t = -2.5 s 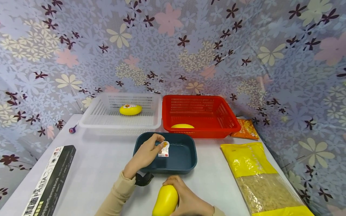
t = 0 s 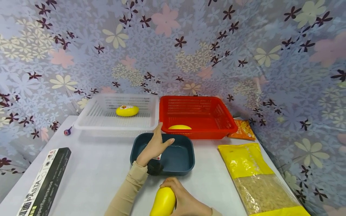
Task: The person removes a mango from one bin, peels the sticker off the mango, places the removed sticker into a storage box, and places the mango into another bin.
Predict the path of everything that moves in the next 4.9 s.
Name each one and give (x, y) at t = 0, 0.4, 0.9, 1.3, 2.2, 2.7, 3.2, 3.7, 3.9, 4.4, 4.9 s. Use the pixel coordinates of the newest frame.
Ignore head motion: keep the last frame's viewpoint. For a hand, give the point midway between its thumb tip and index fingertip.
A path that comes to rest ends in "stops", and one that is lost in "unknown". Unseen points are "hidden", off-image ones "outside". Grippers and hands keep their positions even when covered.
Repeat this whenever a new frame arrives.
yellow mango: (163, 203) (164, 202) (163, 202) (163, 202) (169, 186) (178, 144) (185, 116) (183, 111) (179, 117) (175, 118) (175, 118)
left hand: (172, 131) (175, 124) (175, 120) stops
right hand: (166, 199) (166, 199) (166, 198) (166, 198) (175, 180) (190, 141) (197, 115) (194, 109) (193, 109) (194, 111) (194, 116)

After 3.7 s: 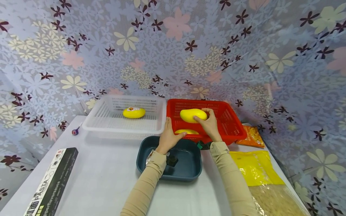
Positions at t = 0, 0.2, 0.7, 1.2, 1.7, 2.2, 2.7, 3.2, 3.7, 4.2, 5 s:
yellow mango: (194, 116) (189, 122) (184, 122) stops
right hand: (202, 113) (201, 113) (203, 116) (203, 120) (201, 125) (184, 132) (167, 133) (160, 126) (161, 122) stops

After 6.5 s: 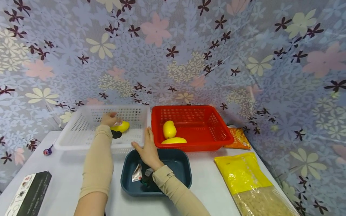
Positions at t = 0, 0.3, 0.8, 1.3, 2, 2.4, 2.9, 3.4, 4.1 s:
yellow mango: (120, 126) (124, 128) (130, 128) (128, 118) (134, 123) (137, 143) (141, 179) outside outside
white fruit sticker: (118, 123) (124, 125) (130, 125) (127, 115) (131, 120) (133, 140) (138, 176) (150, 215) outside
left hand: (125, 116) (131, 123) (135, 125) (134, 115) (139, 120) (141, 139) (146, 173) (158, 210) outside
right hand: (144, 135) (145, 134) (144, 135) (144, 134) (144, 134) (143, 136) (145, 134) (149, 140) (162, 167)

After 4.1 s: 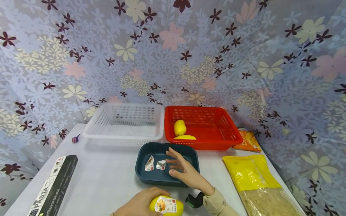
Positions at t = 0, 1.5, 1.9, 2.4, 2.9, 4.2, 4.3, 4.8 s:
white fruit sticker: (165, 205) (170, 203) (173, 205) (172, 205) (158, 178) (170, 176) (170, 176) (169, 172)
left hand: (172, 203) (178, 197) (179, 196) (182, 194) (164, 169) (178, 166) (179, 166) (182, 163)
right hand: (173, 158) (174, 199) (173, 199) (173, 198) (171, 201) stops

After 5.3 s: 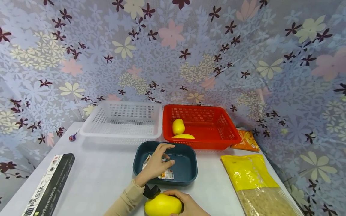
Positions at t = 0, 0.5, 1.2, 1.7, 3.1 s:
yellow mango: (163, 206) (163, 205) (163, 206) (170, 199) (195, 119)
left hand: (179, 153) (176, 142) (179, 133) stops
right hand: (169, 200) (169, 201) (169, 202) (177, 193) (201, 118)

